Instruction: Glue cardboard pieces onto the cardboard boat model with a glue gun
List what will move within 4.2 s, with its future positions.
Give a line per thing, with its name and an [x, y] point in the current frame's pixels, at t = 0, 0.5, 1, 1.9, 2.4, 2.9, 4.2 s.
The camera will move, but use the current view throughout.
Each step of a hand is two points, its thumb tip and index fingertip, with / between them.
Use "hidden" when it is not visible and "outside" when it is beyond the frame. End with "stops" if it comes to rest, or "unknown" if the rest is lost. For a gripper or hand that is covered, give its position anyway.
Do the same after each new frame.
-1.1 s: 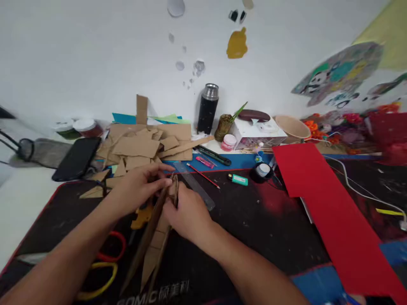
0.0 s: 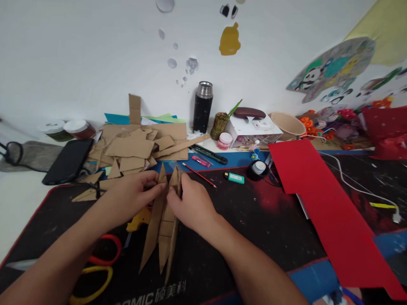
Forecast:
brown cardboard boat model: [165, 220] [165, 217] [169, 216] [167, 216] [118, 177] [108, 171] [124, 200]
yellow hot glue gun: [141, 219] [141, 219] [141, 219] [141, 219] [141, 219] [146, 219] [182, 174]
left hand: [167, 184]/[154, 196] [166, 181]/[156, 192] [169, 182]/[158, 192] [168, 188]/[159, 198] [103, 154]/[110, 155] [85, 142]/[90, 150] [140, 168]/[136, 177]
right hand: [170, 189]/[172, 184] [171, 184]/[171, 184] [174, 182]/[169, 180] [173, 178]/[169, 178] [160, 187]/[165, 188] [153, 223]/[155, 209] [178, 172]/[168, 183]

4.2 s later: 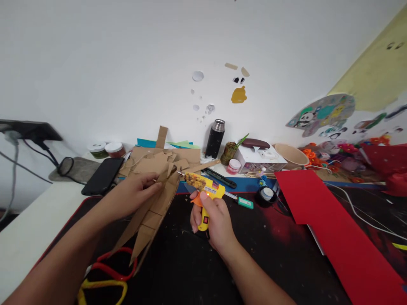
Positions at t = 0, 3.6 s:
yellow hot glue gun: [205, 191] [196, 199]
left hand: [167, 185]/[160, 193] [161, 185]/[164, 181]
right hand: [202, 189]/[190, 199] [185, 203]/[181, 219]

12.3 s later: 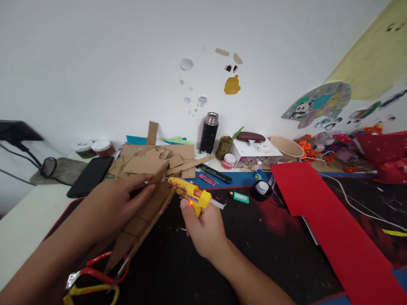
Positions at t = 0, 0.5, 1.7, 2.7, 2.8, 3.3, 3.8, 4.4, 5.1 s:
brown cardboard boat model: [141, 219] [140, 220] [140, 220] [141, 221] [141, 221] [141, 221] [136, 204] [136, 193] [155, 209]
yellow hot glue gun: [193, 195] [193, 195] [193, 194] [193, 194] [193, 194] [193, 194] [195, 193] [171, 212] [156, 236]
left hand: [154, 184]/[156, 182] [155, 185]/[159, 185] [156, 186]/[158, 185] [157, 186]/[159, 186] [157, 186]/[158, 186] [157, 186]/[158, 186] [139, 172]/[140, 170] [133, 163]/[135, 160] [161, 179]/[159, 180]
right hand: [181, 200]/[187, 223] [180, 200]/[185, 222] [181, 199]/[183, 221] [181, 199]/[188, 222] [181, 199]/[188, 222] [181, 199]/[188, 222] [183, 196]/[184, 216] [174, 218]/[176, 213] [174, 198]/[172, 196]

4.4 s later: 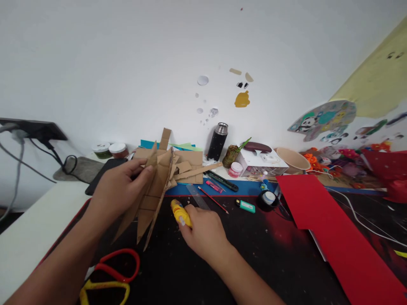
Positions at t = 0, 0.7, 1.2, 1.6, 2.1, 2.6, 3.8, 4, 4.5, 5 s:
brown cardboard boat model: [151, 194] [169, 210] [187, 227] [190, 225] [189, 226] [188, 228] [183, 231] [183, 232] [183, 234] [185, 236]
yellow hot glue gun: [181, 215] [170, 236] [170, 236] [170, 236] hidden hidden hidden hidden hidden hidden
left hand: [152, 166]/[152, 163] [176, 183]/[172, 183] [192, 197]/[182, 204] [191, 197]/[182, 206] [191, 198]/[184, 206] [190, 198]/[185, 206] [187, 199]/[181, 209] [186, 199]/[182, 210] [187, 200]/[184, 210] [188, 204]/[188, 212]
right hand: [183, 222]/[184, 217] [186, 202]/[183, 200] [195, 194]/[197, 201] [197, 196]/[201, 205] [198, 199]/[198, 203] [196, 200]/[194, 200] [194, 202]/[193, 203] [193, 203]/[192, 204] [193, 204]/[192, 205] [194, 206]/[193, 205]

